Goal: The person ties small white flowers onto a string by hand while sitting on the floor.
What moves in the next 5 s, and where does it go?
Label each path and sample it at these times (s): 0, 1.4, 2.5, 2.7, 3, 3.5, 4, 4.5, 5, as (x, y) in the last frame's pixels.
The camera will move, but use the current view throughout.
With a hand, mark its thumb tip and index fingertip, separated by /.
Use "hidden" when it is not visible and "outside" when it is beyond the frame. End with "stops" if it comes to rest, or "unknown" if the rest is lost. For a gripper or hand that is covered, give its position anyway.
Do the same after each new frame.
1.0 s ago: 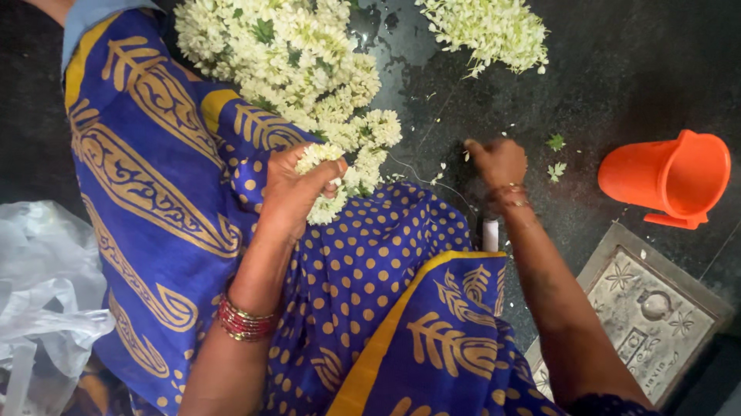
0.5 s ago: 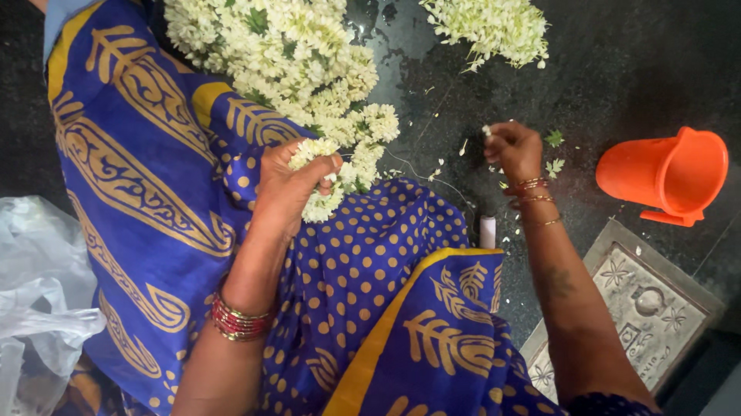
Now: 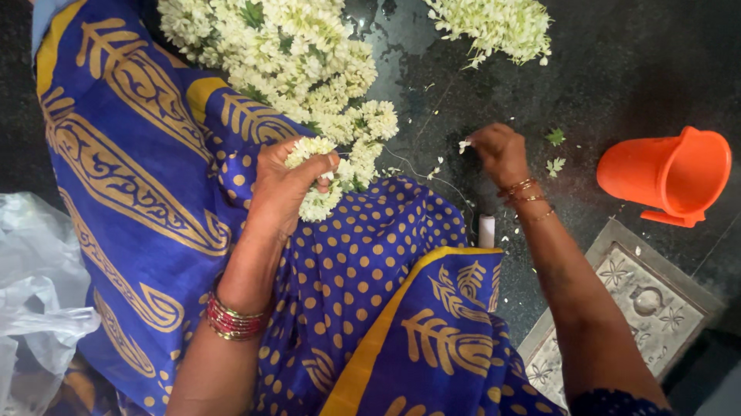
white flower garland: (296, 81) (296, 83) (269, 58) (270, 53) (269, 51) (267, 51) (272, 53) (279, 49) (292, 42)
small bunch of white flower buds: (464, 146) (452, 92) (326, 146) hidden hidden hidden hidden hidden hidden
left hand: (333, 158)/(331, 155) (336, 162)/(331, 160) (326, 142)/(325, 142) (320, 142)/(322, 141) (323, 144)/(324, 143) (320, 144)/(321, 143) (323, 144)/(322, 144) (325, 145)/(324, 145) (327, 142)/(326, 138)
right hand: (480, 142)/(473, 138) (461, 87)/(458, 85) (332, 146)/(329, 140) (334, 160)/(327, 144) (357, 154)/(352, 138) (411, 142)/(411, 131) (402, 163)/(402, 156) (415, 167)/(414, 159) (565, 76)/(561, 74)

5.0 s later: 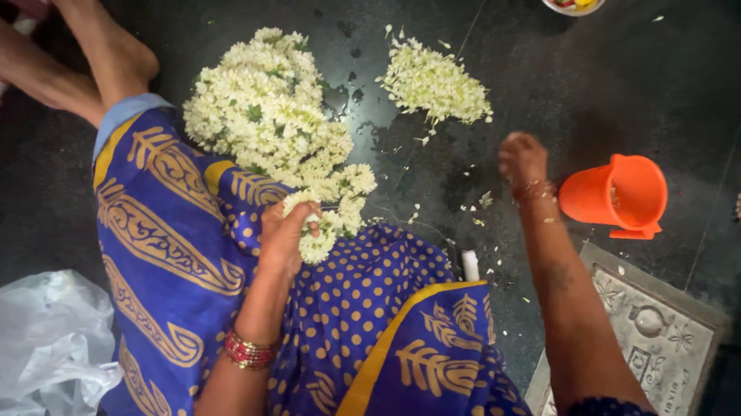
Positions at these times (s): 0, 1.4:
right hand: (511, 139)/(509, 138) (510, 88)/(519, 75)

